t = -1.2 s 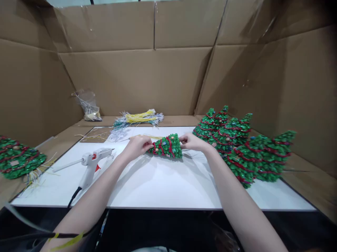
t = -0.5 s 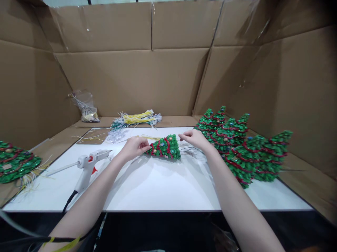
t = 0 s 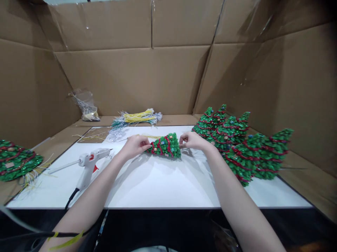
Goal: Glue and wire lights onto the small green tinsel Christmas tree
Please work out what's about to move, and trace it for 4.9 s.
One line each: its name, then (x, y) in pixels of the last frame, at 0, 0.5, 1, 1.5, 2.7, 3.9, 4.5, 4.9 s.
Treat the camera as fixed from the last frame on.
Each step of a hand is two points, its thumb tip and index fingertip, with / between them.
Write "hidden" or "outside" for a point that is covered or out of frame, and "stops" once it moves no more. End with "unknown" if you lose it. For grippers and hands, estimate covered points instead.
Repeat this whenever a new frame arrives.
right hand: (178, 147)/(181, 146) (176, 147)/(176, 148) (175, 144)/(178, 146) (175, 142)/(179, 145) (176, 145)/(174, 147) (176, 145)/(173, 147) (177, 146)/(172, 147) (176, 146)/(175, 149)

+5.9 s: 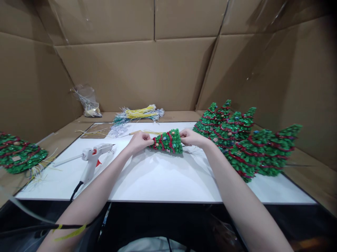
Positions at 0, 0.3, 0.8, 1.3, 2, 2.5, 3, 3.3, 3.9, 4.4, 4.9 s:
left hand: (151, 142)/(147, 145) (153, 142)/(148, 145) (155, 143)/(150, 145) (148, 137)/(147, 142) (151, 140)/(152, 141) (149, 142)/(148, 143) (148, 143)/(145, 146) (149, 142)/(144, 146) (151, 143)/(146, 145) (148, 137)/(143, 145) (125, 169)/(123, 179)

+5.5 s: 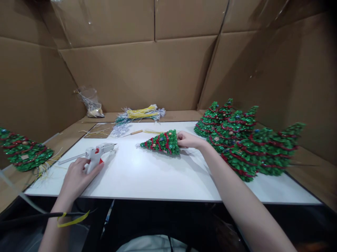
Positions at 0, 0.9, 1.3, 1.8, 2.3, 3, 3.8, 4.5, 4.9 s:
white hot glue gun: (96, 155) (133, 158) stops
left hand: (103, 164)/(93, 166) (137, 162)/(133, 168) stops

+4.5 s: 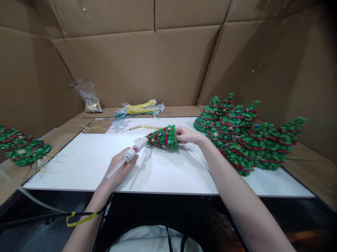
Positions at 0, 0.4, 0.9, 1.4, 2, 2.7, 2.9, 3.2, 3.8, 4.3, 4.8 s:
white hot glue gun: (132, 153) (132, 153) (132, 154) (133, 152) (132, 153) (133, 152) (134, 152) (135, 153) (135, 152) (132, 153) (123, 152)
left hand: (137, 156)/(132, 162) (137, 157)/(132, 162) (137, 157)/(132, 162) (137, 156)/(132, 162) (136, 156)/(131, 162) (137, 156)/(133, 161) (137, 155)/(133, 161) (137, 156)/(133, 161) (137, 155)/(134, 161) (136, 156)/(132, 162) (129, 156)/(125, 163)

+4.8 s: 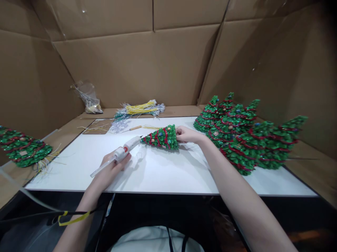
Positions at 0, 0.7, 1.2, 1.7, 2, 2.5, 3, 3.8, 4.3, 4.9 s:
white hot glue gun: (123, 153) (100, 145) (97, 149) stops
left hand: (129, 156)/(125, 163) (107, 150)/(102, 155) (89, 157)/(87, 161) (146, 128)/(147, 134) (152, 129)/(156, 128) (153, 134)/(160, 132) (149, 128)/(155, 123) (152, 139)/(158, 131) stops

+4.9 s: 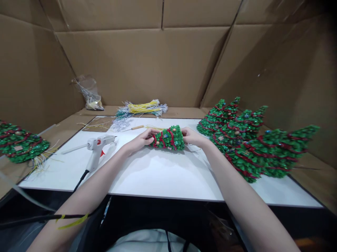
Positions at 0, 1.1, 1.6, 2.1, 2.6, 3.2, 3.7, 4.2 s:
right hand: (178, 141)/(176, 142) (178, 141)/(176, 142) (179, 141)/(177, 142) (176, 141)/(174, 142) (179, 131)/(188, 134) stops

